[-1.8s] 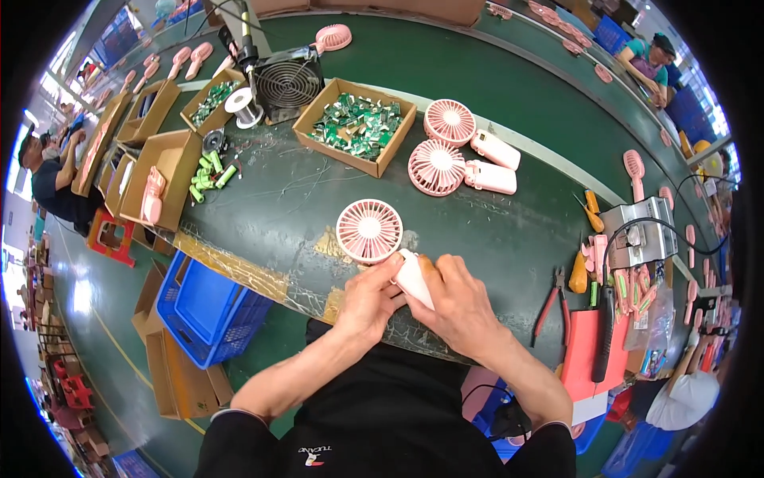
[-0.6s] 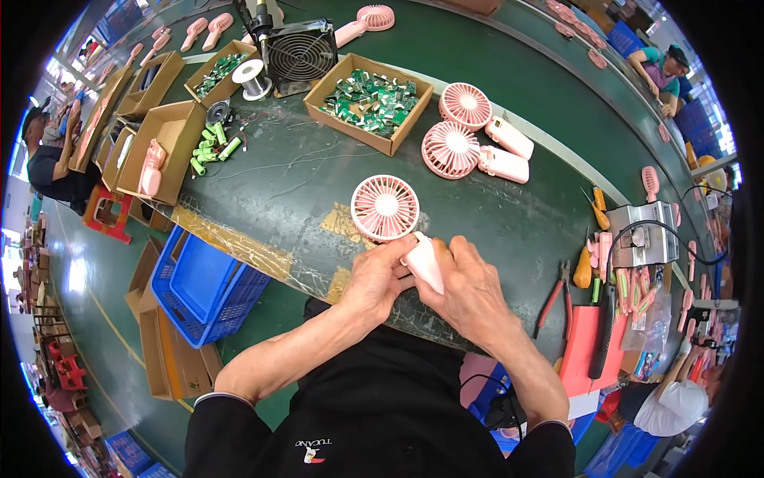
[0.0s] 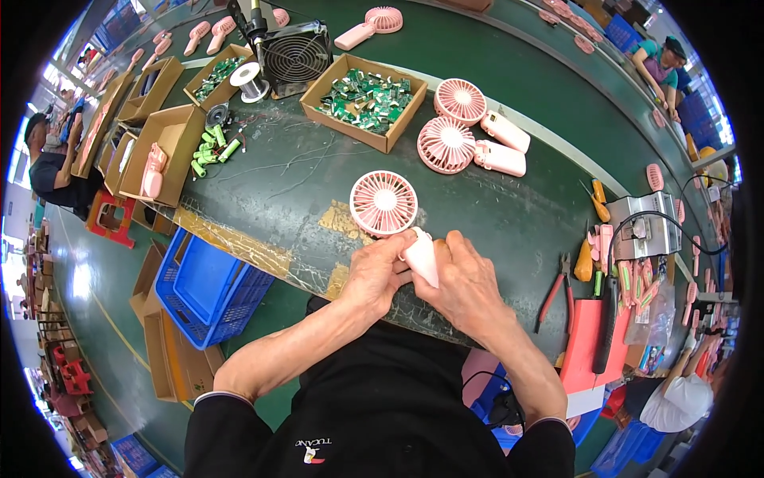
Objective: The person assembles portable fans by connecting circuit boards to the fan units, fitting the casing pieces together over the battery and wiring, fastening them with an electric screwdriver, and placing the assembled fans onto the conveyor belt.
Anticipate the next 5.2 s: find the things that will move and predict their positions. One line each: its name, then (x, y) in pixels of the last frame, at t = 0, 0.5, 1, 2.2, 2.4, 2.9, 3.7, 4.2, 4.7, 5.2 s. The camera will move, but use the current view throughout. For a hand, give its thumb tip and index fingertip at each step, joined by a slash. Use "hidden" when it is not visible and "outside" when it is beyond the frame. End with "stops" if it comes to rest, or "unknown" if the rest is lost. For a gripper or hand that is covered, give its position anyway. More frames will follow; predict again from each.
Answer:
pink handheld fan: (393, 217) (396, 220) (387, 224) (402, 220) (406, 217) stops
pink fan handle cover: (421, 257) (425, 260) (427, 261) (445, 255) (453, 243) (473, 249) (470, 252) (472, 253) (466, 255) (463, 248)
right hand: (424, 278)/(439, 258) (424, 278)/(441, 262) (414, 287)/(439, 258) (430, 287)/(448, 260) (447, 270)/(455, 258) (470, 261)/(459, 263) (467, 263)/(456, 265) (471, 262)/(458, 265) (468, 265)/(456, 265) (465, 267)/(466, 254)

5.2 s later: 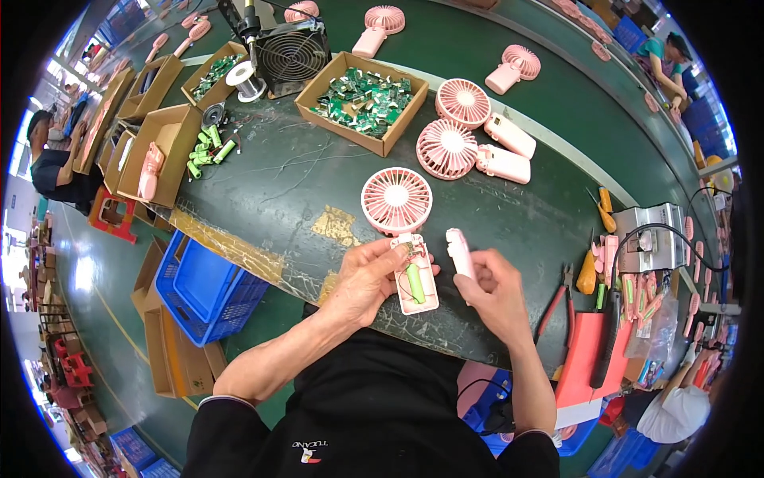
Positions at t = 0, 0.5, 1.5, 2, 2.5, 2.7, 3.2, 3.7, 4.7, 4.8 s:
pink fan handle cover: (461, 261) (456, 244) stops
right hand: (463, 276)/(465, 264) (423, 267)/(433, 256) (426, 264)/(437, 261) (427, 262)/(431, 259) (428, 261)/(431, 255) (429, 260)/(430, 254) (428, 261)/(430, 256) (428, 251)/(423, 254) (442, 253)/(441, 252) (458, 255)/(460, 249)

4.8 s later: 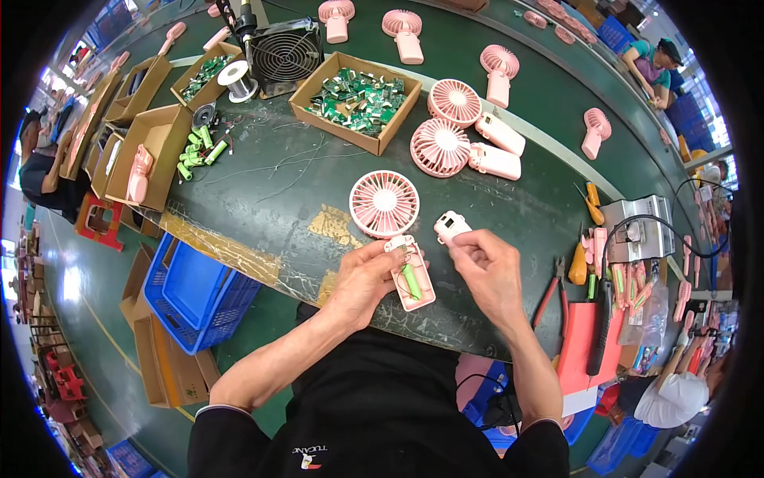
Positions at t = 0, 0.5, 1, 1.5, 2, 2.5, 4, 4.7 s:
pink handheld fan: (393, 223) (394, 222) (401, 218) (404, 220) (411, 214) (392, 211) (434, 236) (474, 237)
pink fan handle cover: (457, 234) (462, 250) (426, 269) (413, 267) (457, 260) (458, 260) (522, 314) (534, 307)
left hand: (401, 251)/(412, 247) (395, 234)/(414, 240) (402, 222)/(425, 233) (401, 221)/(428, 233) (413, 228)/(428, 233) (401, 224)/(405, 220) (445, 275)/(452, 264) (471, 289)/(477, 277)
right hand: (455, 251)/(456, 245) (472, 265)/(480, 235) (444, 280)/(460, 252) (437, 274)/(448, 247) (431, 279)/(445, 256) (414, 273)/(434, 251) (426, 324)/(412, 316) (437, 322)/(433, 305)

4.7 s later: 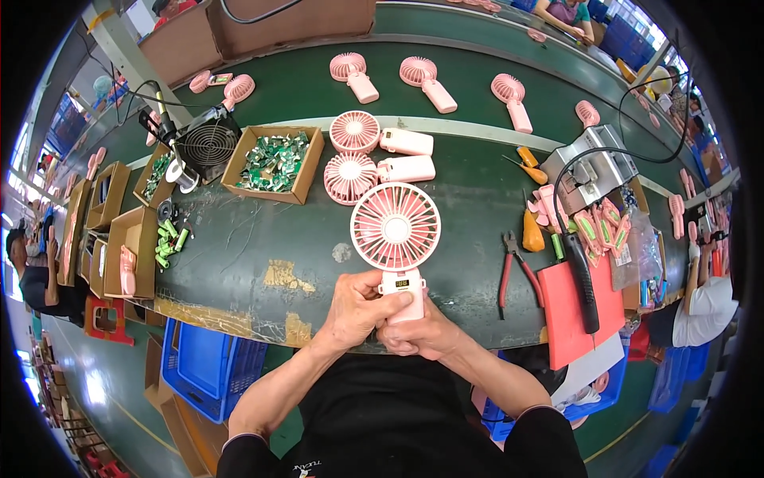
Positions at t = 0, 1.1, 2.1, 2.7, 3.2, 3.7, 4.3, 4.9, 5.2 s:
pink handheld fan: (398, 247) (455, 224) (483, 193) (506, 169) (506, 170) (505, 169) (502, 169) stops
pink fan handle cover: (402, 296) (445, 263) (465, 235) (489, 204) (492, 208) (494, 208) (492, 210) (486, 204) (485, 204)
black electric screwdriver: (583, 284) (580, 262) (663, 148) (625, 128) (597, 125) (580, 118) (569, 118) (589, 114) (582, 113)
left hand: (407, 295)/(415, 283) (462, 275)/(459, 256) (483, 243)/(481, 225) (502, 210)/(503, 194) (506, 213)/(505, 202) (506, 215)/(506, 203) (507, 217)/(506, 206) (500, 212)/(499, 202) (499, 209)/(496, 200)
right hand: (387, 333)/(380, 320) (576, 282)/(592, 255) (683, 142)/(667, 111) (619, 102)/(615, 105) (628, 124)/(597, 99) (579, 118)/(572, 95) (562, 121)/(552, 106) (585, 116)/(573, 95) (575, 115)/(564, 96)

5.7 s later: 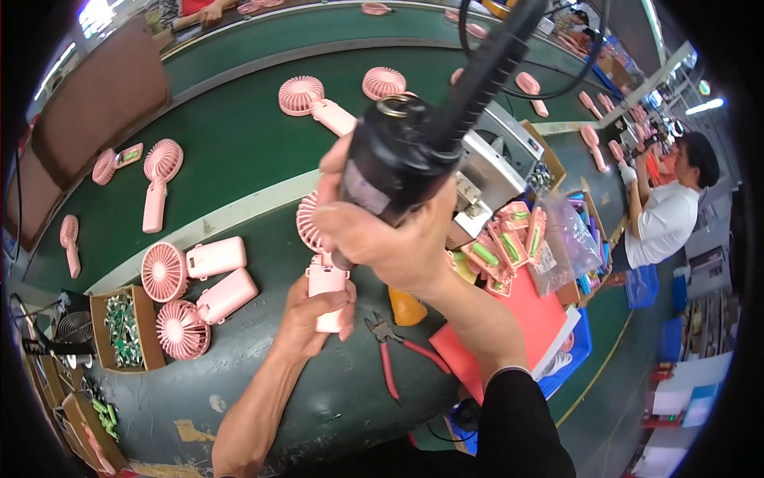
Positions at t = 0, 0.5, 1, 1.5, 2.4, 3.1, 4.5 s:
pink handheld fan: (323, 253) (344, 324) (288, 310) (200, 363) (226, 334) (234, 153) (234, 153)
pink fan handle cover: (327, 290) (339, 325) (299, 333) (244, 369) (280, 353) (248, 190) (248, 190)
black electric screwdriver: (388, 173) (409, 221) (423, 270) (457, 307) stops
pink handheld fan with exposed battery: (112, 163) (112, 163) (112, 163) (112, 163) (112, 163) (112, 163) (157, 234)
left hand: (349, 300)/(348, 277) (343, 289)/(350, 276) (316, 321)/(302, 274) (297, 353)/(268, 325) (306, 357)/(286, 323) (304, 355)/(289, 326) (311, 359)/(300, 342)
right hand: (320, 212)/(339, 158) (299, 276)/(360, 171) (413, 297)/(434, 255) (268, 347)/(265, 322) (305, 312)/(300, 296) (342, 126)/(362, 113) (281, 174)/(297, 191)

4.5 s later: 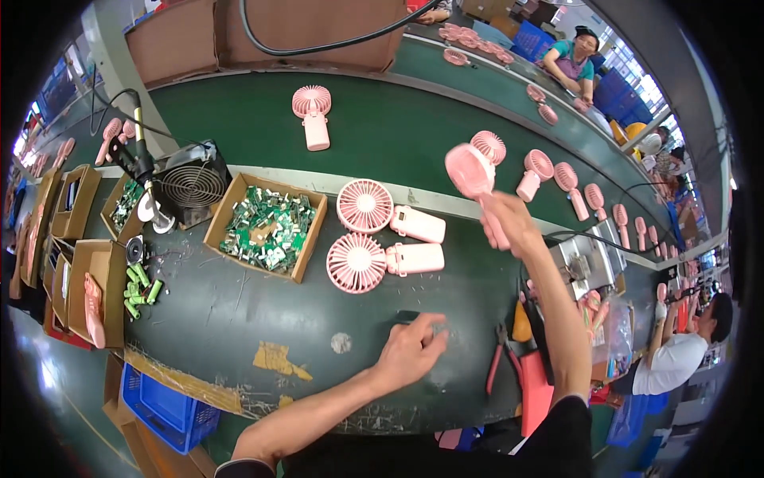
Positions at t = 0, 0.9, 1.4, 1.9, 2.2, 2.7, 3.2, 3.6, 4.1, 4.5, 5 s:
pink handheld fan with exposed battery: (479, 188) (350, 363) (354, 363) (368, 357) (371, 360) (379, 359) (381, 355) (383, 358) (385, 358) (390, 355) (396, 351)
left hand: (445, 336)/(442, 320) (340, 357)/(380, 359) (350, 359)/(382, 366) (353, 363)/(376, 366) (363, 375)/(371, 352) (376, 387)/(369, 371) (387, 377)/(391, 369) (391, 377)/(394, 369) (389, 372)/(391, 363) (385, 376)/(390, 369) (382, 374)/(383, 373)
right hand: (484, 197)/(482, 213) (392, 382)/(387, 366) (376, 376)/(367, 369) (377, 375)/(378, 368) (388, 376)/(390, 371) (404, 376)/(399, 368) (398, 379)/(403, 364) (405, 372)/(408, 363) (404, 373)/(403, 366) (400, 377)/(404, 373) (400, 379)/(413, 378)

